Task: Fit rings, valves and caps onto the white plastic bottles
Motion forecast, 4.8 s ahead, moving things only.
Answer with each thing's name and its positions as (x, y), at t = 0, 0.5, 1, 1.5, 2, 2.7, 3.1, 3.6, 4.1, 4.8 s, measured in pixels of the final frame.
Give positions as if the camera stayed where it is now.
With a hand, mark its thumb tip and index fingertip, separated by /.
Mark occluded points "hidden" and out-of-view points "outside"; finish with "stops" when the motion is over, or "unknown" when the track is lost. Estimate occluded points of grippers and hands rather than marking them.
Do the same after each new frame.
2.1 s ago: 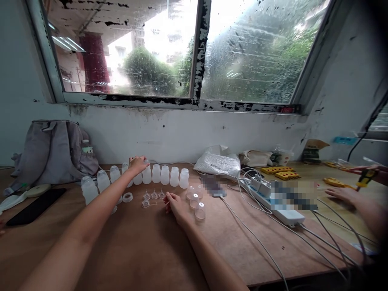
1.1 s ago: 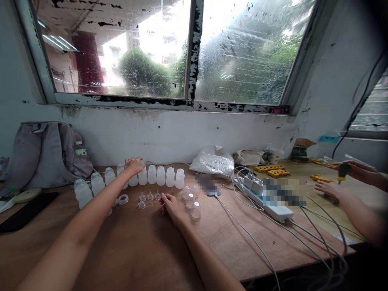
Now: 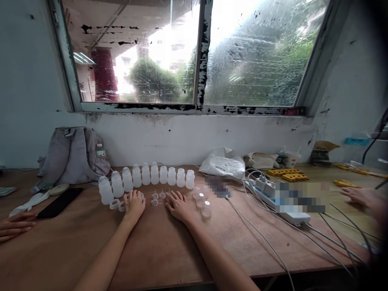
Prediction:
white plastic bottle: (164, 175) (164, 175) (164, 175) (164, 175) (164, 175) (164, 175) (164, 175) (164, 175) (162, 175) (168, 197)
white screw ring: hidden (159, 202) (164, 209) (163, 204) (166, 202) (169, 201) (169, 201) (157, 195) (146, 189) (147, 190)
clear silicone nipple valve: hidden hidden (164, 208) (163, 205) (165, 203) (168, 201) (167, 202) (156, 196) (145, 190) (145, 190)
left hand: (143, 198)/(142, 196) (163, 205)/(162, 198) (169, 216)/(167, 202) (162, 200)/(163, 203) (162, 197)/(164, 199) (166, 206)/(168, 200) (165, 199)/(166, 197) (155, 193)/(156, 194) (144, 189)/(144, 189) (146, 189)/(147, 190)
right hand: (168, 204)/(166, 194) (174, 203)/(169, 205) (176, 200)/(170, 199) (170, 201)/(165, 201) (169, 201)/(171, 202) (172, 201)/(174, 201) (171, 201)/(172, 201) (168, 199)/(167, 195) (162, 174)/(162, 169) (170, 194)/(170, 185)

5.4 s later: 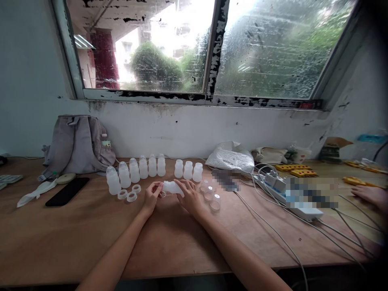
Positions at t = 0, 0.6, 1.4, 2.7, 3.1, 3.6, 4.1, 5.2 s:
white plastic bottle: (172, 188) (173, 189) (174, 190) (174, 193) (173, 194) (169, 192) (168, 194) (170, 196)
white screw ring: (164, 187) (164, 188) (166, 189) (166, 189) (167, 186) (171, 182) (173, 186) (177, 189)
clear silicone nipple valve: (161, 187) (160, 188) (162, 189) (163, 188) (163, 181) (173, 176) (175, 181) (180, 185)
clear plastic cap: (215, 205) (215, 205) (215, 205) (215, 205) (215, 205) (215, 205) (215, 205) (192, 178)
left hand: (163, 184)/(163, 185) (163, 189)/(165, 183) (162, 184)/(161, 189) (166, 187)/(167, 186) (166, 188)/(167, 186) (169, 194)/(167, 182) (174, 202)/(172, 188) (173, 204)/(173, 190)
right hand: (180, 193)/(174, 181) (180, 195)/(174, 182) (182, 195)/(175, 182) (174, 200)/(173, 184) (172, 199)/(171, 191) (174, 194)/(173, 199) (173, 196)/(174, 202) (194, 174)/(194, 175)

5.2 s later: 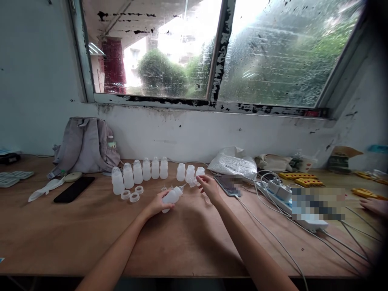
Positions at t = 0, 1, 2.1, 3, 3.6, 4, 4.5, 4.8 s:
white plastic bottle: (172, 198) (170, 203) (171, 206) (174, 206) (171, 200) (168, 192) (173, 170) (173, 170)
white screw ring: (178, 192) (182, 199) (184, 204) (185, 203) (181, 197) (177, 188) (176, 163) (173, 163)
clear silicone nipple valve: (182, 188) (186, 198) hidden hidden hidden hidden hidden hidden
clear plastic cap: (194, 181) (188, 198) (190, 204) (190, 202) (185, 196) (182, 186) (178, 160) (173, 159)
left hand: (174, 206)/(174, 192) (174, 202)/(172, 196) (167, 189)/(172, 200) (169, 194)/(174, 201) (166, 190)/(169, 195) (159, 185)/(161, 187) (146, 190)/(145, 186) (151, 192)/(148, 186)
right hand: (196, 177)/(195, 179) (188, 189)/(185, 194) (191, 195)/(187, 201) (192, 193)/(189, 199) (186, 189)/(184, 193) (184, 187)/(185, 182) (175, 164)/(175, 158) (173, 164)/(172, 159)

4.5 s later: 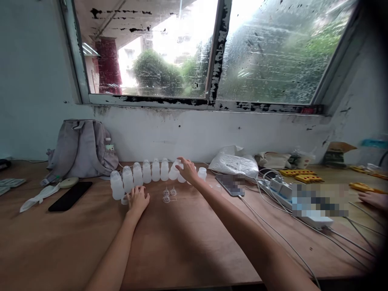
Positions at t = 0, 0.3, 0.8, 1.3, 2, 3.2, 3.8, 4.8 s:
white screw ring: (145, 194) (148, 194) (152, 193) (153, 192) (177, 206) (179, 202) (183, 199) (165, 191)
clear silicone nipple valve: hidden hidden hidden hidden (176, 204) (176, 202) (180, 200) (161, 191)
left hand: (146, 194)/(145, 190) (152, 196)/(149, 190) (154, 196)/(155, 189) (154, 194)/(154, 189) (179, 210)/(180, 200) (174, 198)/(176, 196) (178, 211)/(181, 196) (161, 187)/(162, 190)
right hand: (177, 166)/(176, 160) (174, 166)/(173, 161) (174, 164)/(174, 158) (174, 195)/(175, 192) (186, 196)/(183, 191) (180, 202)/(180, 200) (184, 200)/(184, 196) (186, 185)/(185, 172)

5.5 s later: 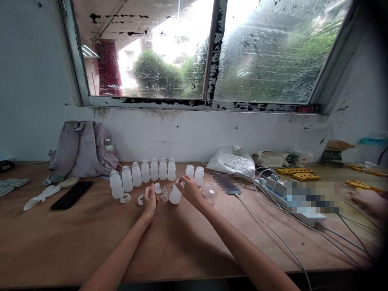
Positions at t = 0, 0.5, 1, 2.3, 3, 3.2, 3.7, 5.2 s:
white screw ring: (157, 188) (159, 189) (163, 190) (164, 191) stops
clear silicone nipple valve: (154, 188) (156, 189) (159, 190) (160, 191) (161, 191) (161, 192) (161, 192) (161, 189)
left hand: (154, 185)/(156, 191) (156, 185)/(157, 192) (160, 186)/(159, 190) (161, 190)/(160, 186) (161, 190)/(158, 183) (162, 190)/(158, 183) (162, 190)/(162, 189) (165, 193)/(166, 185)
right hand: (177, 183)/(178, 183) (171, 201)/(170, 189) (179, 197)/(172, 185) stops

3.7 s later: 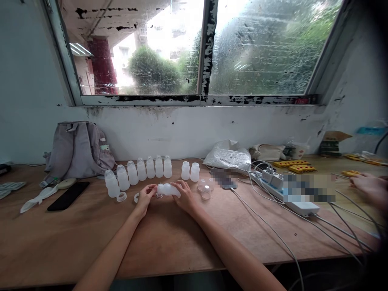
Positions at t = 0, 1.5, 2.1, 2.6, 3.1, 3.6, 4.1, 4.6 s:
white plastic bottle: (170, 189) (171, 194) (164, 195) (165, 196) (160, 193) (165, 195) (166, 195) (166, 200)
white screw ring: (160, 189) (160, 189) (156, 189) (157, 186) (160, 181) (173, 186) (176, 188) (176, 194)
clear silicone nipple valve: (156, 189) (155, 186) (151, 185) (153, 181) (160, 174) (176, 182) (181, 186) (180, 192)
clear plastic cap: (206, 194) (206, 194) (206, 194) (206, 194) (194, 176) (191, 181) (182, 185) (181, 192)
left hand: (157, 187)/(157, 186) (159, 190)/(160, 182) (156, 185)/(158, 186) (158, 186)/(162, 184) (164, 192)/(162, 186) (168, 196)/(165, 188) (167, 195)/(167, 189) (168, 199)/(167, 194)

